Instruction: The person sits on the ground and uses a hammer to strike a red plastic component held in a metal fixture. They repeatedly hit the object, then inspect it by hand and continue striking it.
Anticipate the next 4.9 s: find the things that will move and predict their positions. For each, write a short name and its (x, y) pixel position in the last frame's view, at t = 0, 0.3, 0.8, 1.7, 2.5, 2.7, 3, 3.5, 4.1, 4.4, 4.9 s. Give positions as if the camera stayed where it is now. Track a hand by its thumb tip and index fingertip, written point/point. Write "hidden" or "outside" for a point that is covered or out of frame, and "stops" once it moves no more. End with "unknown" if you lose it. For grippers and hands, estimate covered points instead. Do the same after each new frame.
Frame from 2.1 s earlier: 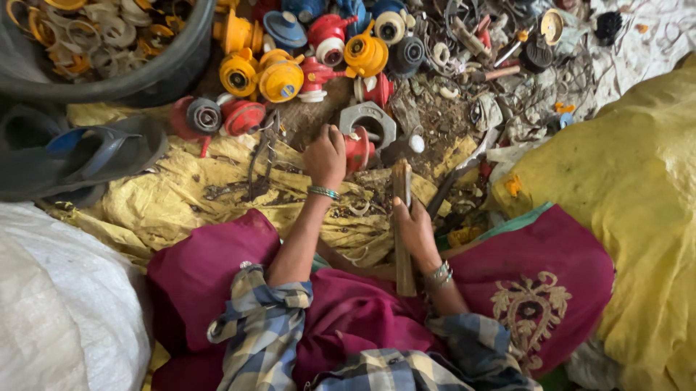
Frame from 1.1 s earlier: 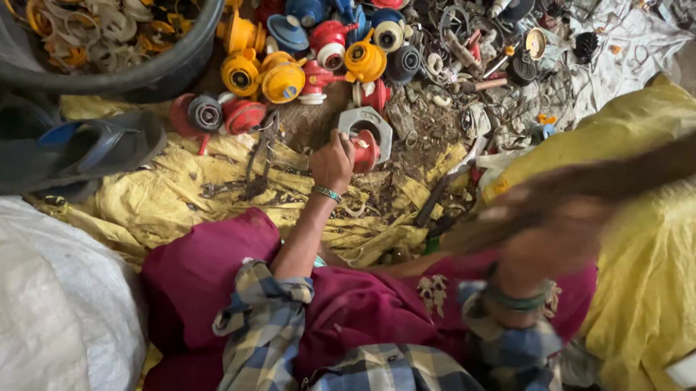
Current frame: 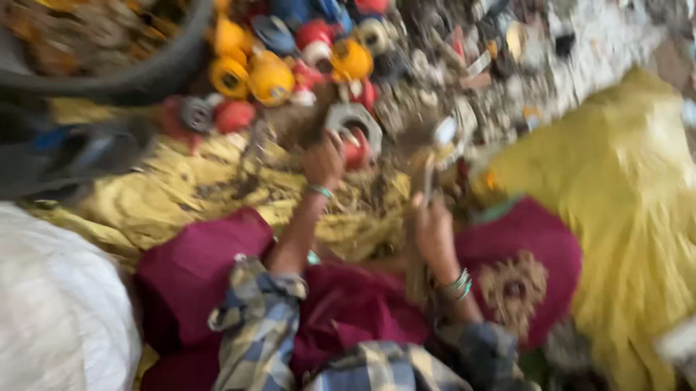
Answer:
wooden-handled hammer: (424, 190) (651, 179) (576, 136) (521, 153) (388, 197) (387, 199) (388, 197) (598, 149) (471, 149) (411, 159) (631, 143)
red gas regulator: (352, 149) (356, 149) (358, 146) (360, 147) (348, 140) (340, 136) (346, 138) (352, 133) (348, 133) (349, 131) (343, 127)
left hand: (338, 132)/(334, 142) (338, 130)/(334, 134) (340, 129)/(334, 136) (342, 129)/(335, 134) (326, 115)/(327, 124) (321, 113)/(320, 120) (327, 119)/(324, 125) (332, 117)/(331, 130) (327, 116)/(327, 129) (329, 118)/(324, 123) (323, 114)/(322, 125)
right hand: (424, 211)/(417, 199) (563, 183)/(570, 170) (528, 192)/(534, 174) (461, 170)/(468, 163) (389, 196)/(390, 209) (388, 197)/(388, 210) (386, 196)/(388, 209) (517, 179)/(510, 165) (460, 185)/(467, 168) (415, 170)/(416, 160) (549, 154)/(556, 134)

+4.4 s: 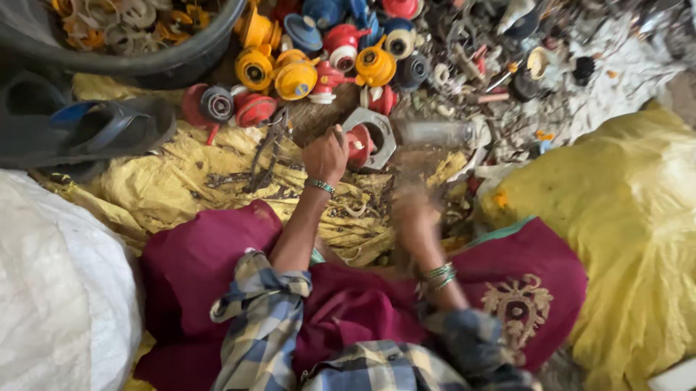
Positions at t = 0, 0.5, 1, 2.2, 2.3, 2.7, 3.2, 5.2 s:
wooden-handled hammer: (419, 179) (637, 185) (591, 163) (445, 178) (553, 161) (393, 193) (385, 198) (408, 174)
red gas regulator: (358, 146) (353, 141) (353, 142) (351, 144) (351, 144) (351, 144) (341, 146) (351, 139)
left hand: (340, 131)/(334, 136) (334, 127)/(332, 137) (336, 128)/(336, 139) (332, 124)/(329, 144) (334, 127)/(330, 145) (334, 127)/(331, 139) (322, 121)/(321, 141) (336, 133)/(331, 138)
right hand: (422, 190)/(423, 180) (558, 188)/(565, 169) (549, 197)/(541, 184) (445, 204)/(445, 195) (525, 205)/(518, 183) (388, 189)/(392, 194) (382, 198)/(389, 209) (397, 176)/(398, 169)

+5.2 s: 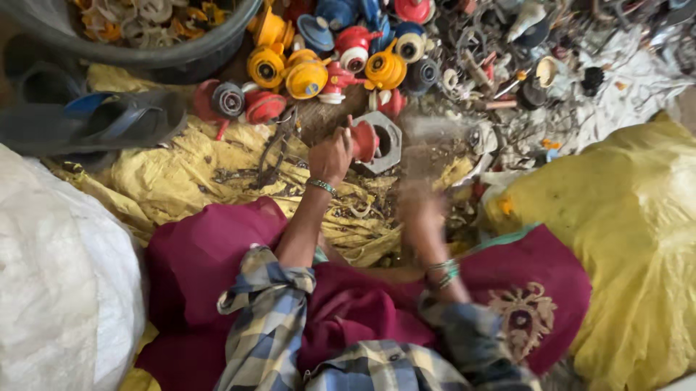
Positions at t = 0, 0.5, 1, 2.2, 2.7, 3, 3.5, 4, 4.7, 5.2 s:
wooden-handled hammer: (419, 179) (645, 182) (527, 169) (393, 207) (562, 181) (402, 189) (656, 198) (473, 174) (618, 169) (426, 203)
right hand: (407, 180)/(409, 173) (595, 189)/(582, 157) (491, 213)/(508, 197) (389, 212)/(392, 225) (494, 215)/(489, 209) (409, 201)/(413, 199) (572, 198)/(590, 176) (469, 220)/(471, 208) (536, 218)/(554, 199) (431, 220)/(431, 223)

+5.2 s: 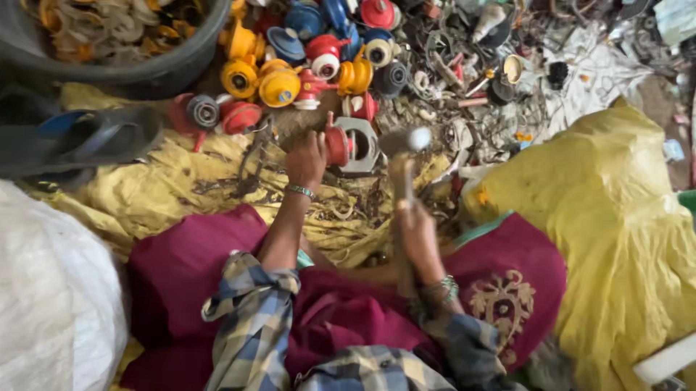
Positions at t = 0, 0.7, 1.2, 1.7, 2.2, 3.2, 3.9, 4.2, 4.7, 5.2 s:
wooden-handled hammer: (401, 195) (390, 196) (378, 214) (375, 212) (537, 175) (375, 195) (374, 210) (371, 203) (364, 198) (365, 198)
red gas regulator: (337, 146) (327, 151) (322, 154) (334, 153) (339, 151) (334, 148) (312, 127) (322, 145) (327, 146) (322, 157)
left hand: (324, 133)/(317, 137) (315, 137)/(306, 136) (306, 136)/(303, 145) (321, 143)/(316, 148) (326, 141)/(321, 142) (324, 139)/(317, 136) (293, 127)/(296, 133) (301, 131)/(300, 143) (308, 129)/(304, 135) (304, 124)/(303, 136)
right hand: (406, 211)/(407, 215) (387, 202)/(384, 214) (379, 207)/(371, 218) (372, 205)/(369, 217) (450, 203)/(447, 196) (372, 206)/(377, 213) (372, 207)/(366, 218) (369, 204)/(366, 217) (360, 201)/(365, 211) (361, 199)/(363, 209)

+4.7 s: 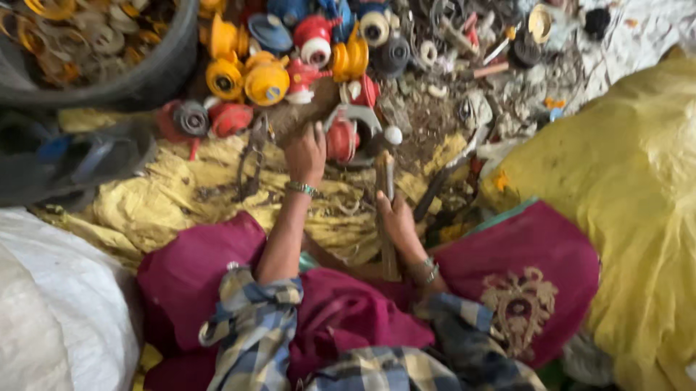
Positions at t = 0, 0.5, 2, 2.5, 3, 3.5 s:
wooden-handled hammer: (385, 190) (385, 190) (593, 132) (437, 157) (385, 183) (489, 148)
left hand: (317, 124)/(315, 130) (313, 120)/(315, 132) (322, 119)/(319, 120) (316, 116)/(314, 117) (320, 118)/(311, 113) (323, 114)/(319, 121)
right hand: (381, 193)/(387, 203) (381, 192)/(385, 202) (495, 179)/(474, 168) (437, 187)/(431, 189) (386, 195)/(395, 196) (441, 182)/(442, 173)

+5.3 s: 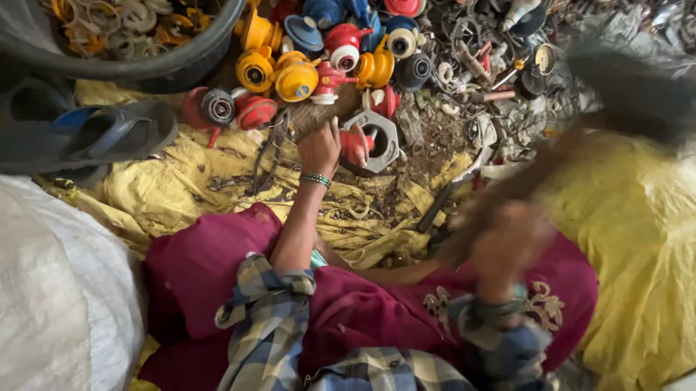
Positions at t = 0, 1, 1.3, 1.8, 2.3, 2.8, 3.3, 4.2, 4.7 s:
wooden-handled hammer: (555, 168) (440, 182) (392, 204) (381, 203) (384, 208) (497, 174) (420, 197) (574, 170) (471, 175)
red gas regulator: (355, 146) (353, 142) (347, 150) (342, 160) (348, 159) (355, 148) stops
left hand: (336, 120)/(330, 134) (329, 119)/(328, 130) (322, 123)/(324, 134) (318, 129)/(316, 143) (330, 130)/(328, 145) (332, 118)/(331, 134) (329, 114)/(328, 132) (338, 121)/(336, 137) (337, 119)/(335, 139)
right hand: (492, 204)/(486, 207) (436, 197)/(429, 197) (391, 210)/(392, 217) (380, 207)/(379, 222) (381, 210)/(374, 214) (449, 202)/(459, 190) (407, 206)/(416, 203) (530, 222)/(510, 196) (453, 208)/(452, 208)

